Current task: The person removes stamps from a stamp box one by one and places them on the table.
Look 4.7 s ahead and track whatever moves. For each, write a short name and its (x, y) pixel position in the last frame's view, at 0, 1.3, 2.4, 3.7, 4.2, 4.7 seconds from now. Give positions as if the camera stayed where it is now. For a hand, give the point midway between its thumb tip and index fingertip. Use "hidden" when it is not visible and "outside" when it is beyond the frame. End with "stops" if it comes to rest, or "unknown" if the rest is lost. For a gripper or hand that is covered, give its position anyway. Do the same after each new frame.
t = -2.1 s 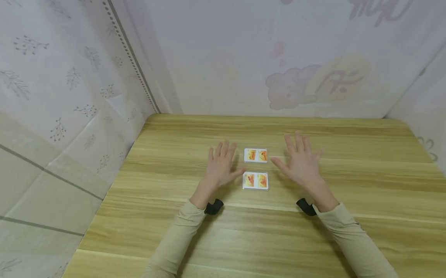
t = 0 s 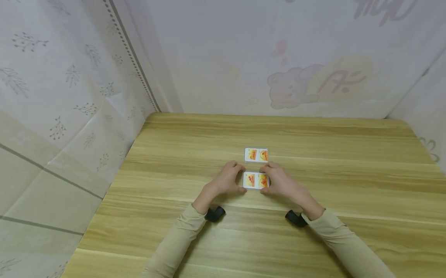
clear plastic box lid: (256, 180) (256, 179) (279, 177) (303, 179) (313, 181) (322, 184)
right hand: (256, 184) (259, 181) (279, 179) (304, 181) (314, 184) (323, 187)

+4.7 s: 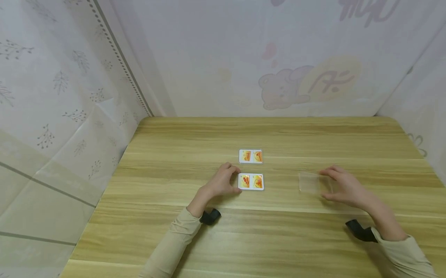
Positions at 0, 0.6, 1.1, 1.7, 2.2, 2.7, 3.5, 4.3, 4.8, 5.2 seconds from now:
right hand: (316, 186) (322, 187) (322, 187) (323, 187) (320, 186) (309, 182) (286, 177) (266, 177) (258, 179) (252, 179)

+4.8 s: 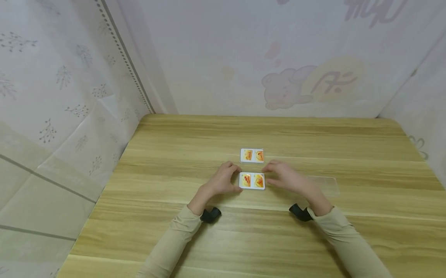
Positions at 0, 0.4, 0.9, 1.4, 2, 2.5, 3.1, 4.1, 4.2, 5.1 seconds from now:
yellow and red stamp: (259, 181) (259, 181) (259, 181) (259, 181) (259, 181) (259, 181) (259, 181) (264, 177) (265, 177) (276, 178)
right hand: (259, 178) (254, 179) (253, 179) (254, 180) (254, 179) (255, 178) (255, 177) (261, 172) (262, 172) (273, 172)

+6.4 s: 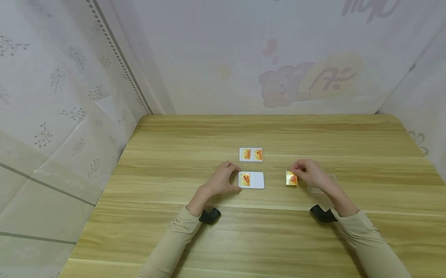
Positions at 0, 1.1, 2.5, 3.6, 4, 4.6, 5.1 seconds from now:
right hand: (288, 173) (290, 176) (285, 171) (260, 171) (254, 172) (247, 174) (242, 177)

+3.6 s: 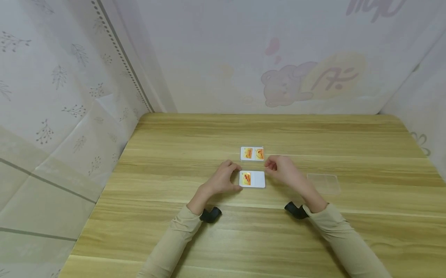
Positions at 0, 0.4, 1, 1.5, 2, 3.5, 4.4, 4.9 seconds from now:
right hand: (261, 170) (255, 172) (248, 174) (243, 176) (242, 177) (243, 175) (244, 172) (247, 171)

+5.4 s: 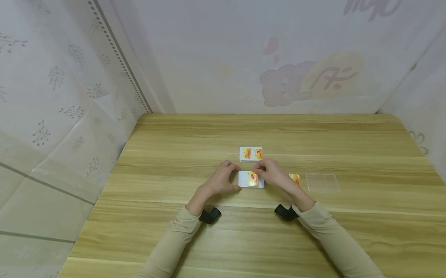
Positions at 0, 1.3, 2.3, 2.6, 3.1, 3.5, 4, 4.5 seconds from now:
yellow and red stamp: (254, 178) (269, 178) (277, 179) stops
right hand: (249, 172) (266, 172) (274, 173) (275, 173) (276, 173) (276, 172) (284, 167) (295, 168)

